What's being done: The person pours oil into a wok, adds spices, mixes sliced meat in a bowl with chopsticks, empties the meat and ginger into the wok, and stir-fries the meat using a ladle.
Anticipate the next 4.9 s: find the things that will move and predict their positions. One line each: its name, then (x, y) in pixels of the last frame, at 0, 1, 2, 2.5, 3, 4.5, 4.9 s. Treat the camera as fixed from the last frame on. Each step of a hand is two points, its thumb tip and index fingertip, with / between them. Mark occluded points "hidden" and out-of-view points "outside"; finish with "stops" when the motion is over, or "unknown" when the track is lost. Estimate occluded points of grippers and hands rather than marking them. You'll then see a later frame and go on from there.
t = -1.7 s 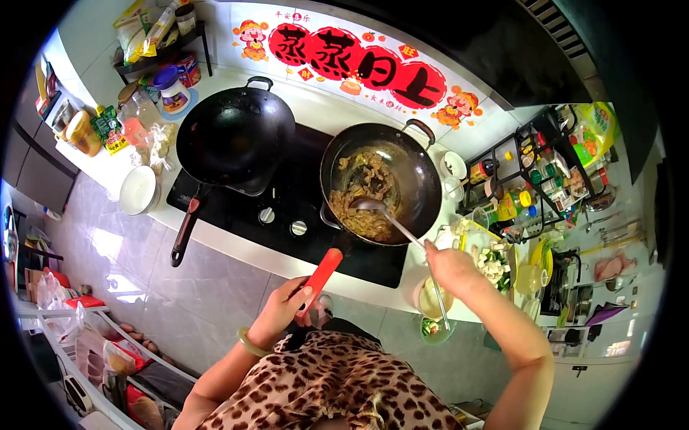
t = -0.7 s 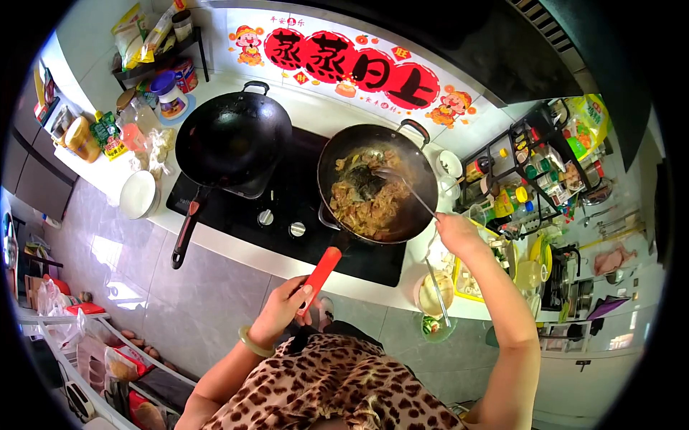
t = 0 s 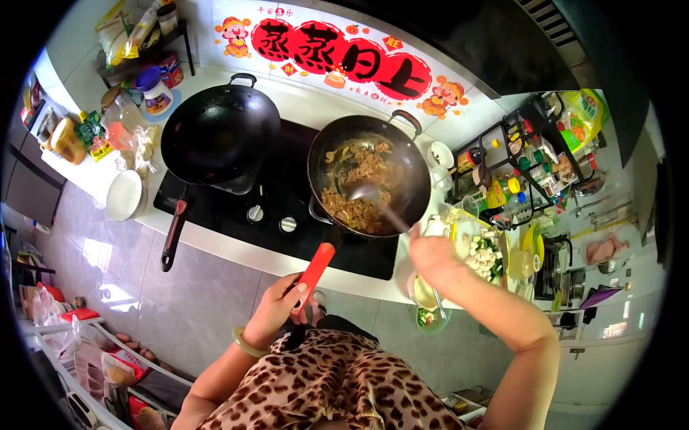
metal ladle: (389, 213) (372, 224) (400, 195) (367, 221) (376, 198) (378, 208) (386, 166)
right hand: (413, 233)/(411, 208) (401, 251)/(399, 226) (423, 218)/(421, 218) (390, 246)/(389, 225) (391, 207)/(390, 207) (406, 229)/(406, 229) (393, 175)/(389, 182)

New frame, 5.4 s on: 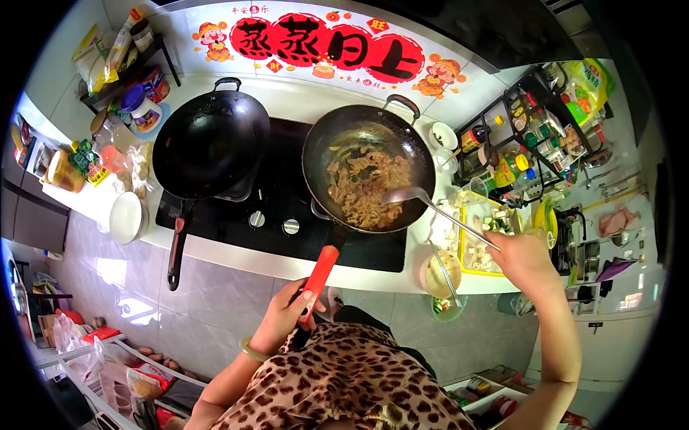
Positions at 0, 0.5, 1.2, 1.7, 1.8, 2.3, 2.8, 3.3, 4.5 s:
metal ladle: (444, 214) (409, 147) (418, 222) (436, 155) (417, 153) (395, 220) (385, 139) (442, 217) (384, 198)
sliced meat with ginger: (367, 186) (364, 167) (352, 169) (358, 159) (358, 159) (354, 185) (356, 170) (360, 177) (354, 174)
right hand: (485, 232)/(484, 227) (427, 159)/(436, 166) (451, 242)/(455, 248) (448, 169)/(448, 177) (428, 157)/(426, 169) (423, 239)/(432, 242) (402, 144)/(408, 159) (482, 235)/(488, 231) (406, 211)/(417, 219)

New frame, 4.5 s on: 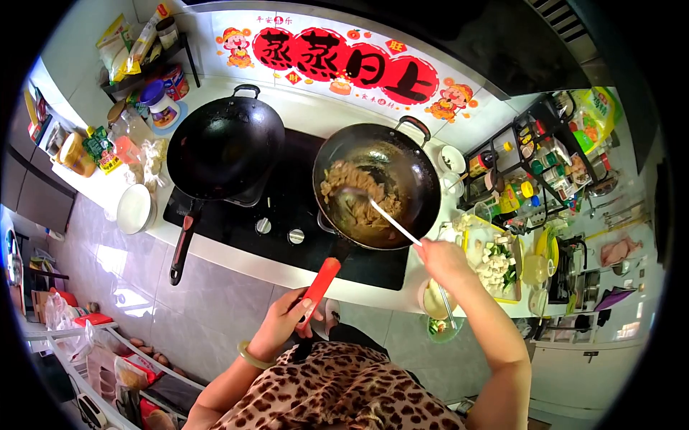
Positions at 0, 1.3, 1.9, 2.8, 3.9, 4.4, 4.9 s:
metal ladle: (388, 217) (417, 164) (435, 231) (395, 227) (407, 193) (425, 191) (388, 214)
sliced meat with ginger: (361, 191) (371, 175) (364, 192) (363, 191) (367, 193) stops
right hand: (408, 231)/(419, 240) (437, 175)/(448, 179) (457, 255)/(463, 263) (422, 248)/(429, 251) (421, 197)/(429, 199) (447, 208)/(453, 210) (421, 218)/(432, 220)

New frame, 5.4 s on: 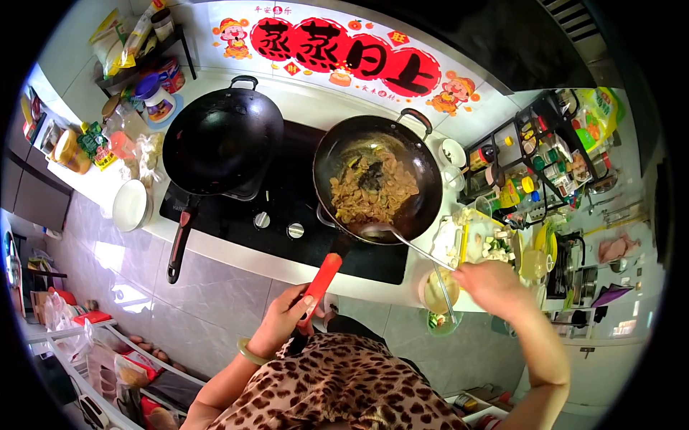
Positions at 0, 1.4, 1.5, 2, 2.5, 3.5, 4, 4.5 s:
metal ladle: (412, 246) (400, 213) (414, 224) (412, 225) (445, 177) (414, 211) (440, 219) (397, 231)
sliced meat with ginger: (372, 188) (370, 191) (369, 191) (369, 191) (372, 191) (376, 192) (372, 180) (362, 172)
right hand: (448, 259)/(459, 264) (426, 229)/(434, 232) (439, 241)/(448, 243) (442, 240)/(446, 240) (457, 189)/(464, 193) (448, 223)/(457, 225) (453, 240)/(458, 247) (425, 249)/(433, 253)

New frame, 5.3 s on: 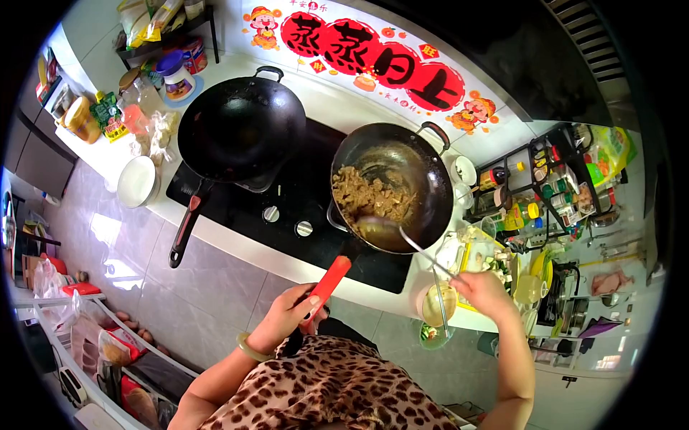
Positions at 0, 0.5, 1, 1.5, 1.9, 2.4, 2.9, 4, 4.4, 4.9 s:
metal ladle: (416, 246) (438, 191) (414, 230) (423, 218) (431, 177) (433, 257) (455, 185) (430, 210) (427, 212) (414, 198)
sliced meat with ginger: (371, 199) (378, 187) (381, 188) (382, 184) (379, 182) (377, 198) (382, 183) (381, 192) (384, 182) (375, 183)
right hand: (446, 266)/(450, 269) (450, 212)/(452, 219) (456, 235)/(462, 237) (455, 235)/(459, 236) (449, 191)/(455, 194) (458, 281)/(463, 286) (461, 205)/(464, 209) (460, 233)/(463, 234) (462, 230)/(467, 230) (426, 216)/(420, 214)

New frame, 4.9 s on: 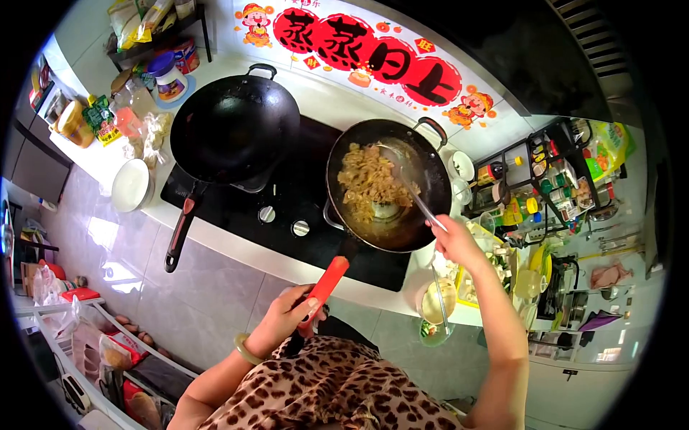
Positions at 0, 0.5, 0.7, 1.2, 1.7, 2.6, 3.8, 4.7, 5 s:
metal ladle: (412, 195) (402, 212) (437, 188) (407, 231) (419, 230) (443, 246) (392, 228) (447, 251) (421, 211)
sliced meat with ginger: (372, 181) (372, 189) (376, 181) (385, 186) (386, 189) (378, 182) (372, 195) (379, 193) (377, 189)
right hand: (425, 213)/(419, 211) (428, 235)/(429, 234) (451, 210)/(454, 214) (454, 239)/(449, 228) (462, 246)/(459, 242) (465, 273)/(464, 269) (423, 249)/(424, 253) (489, 267)/(485, 262) (461, 227)/(460, 227)

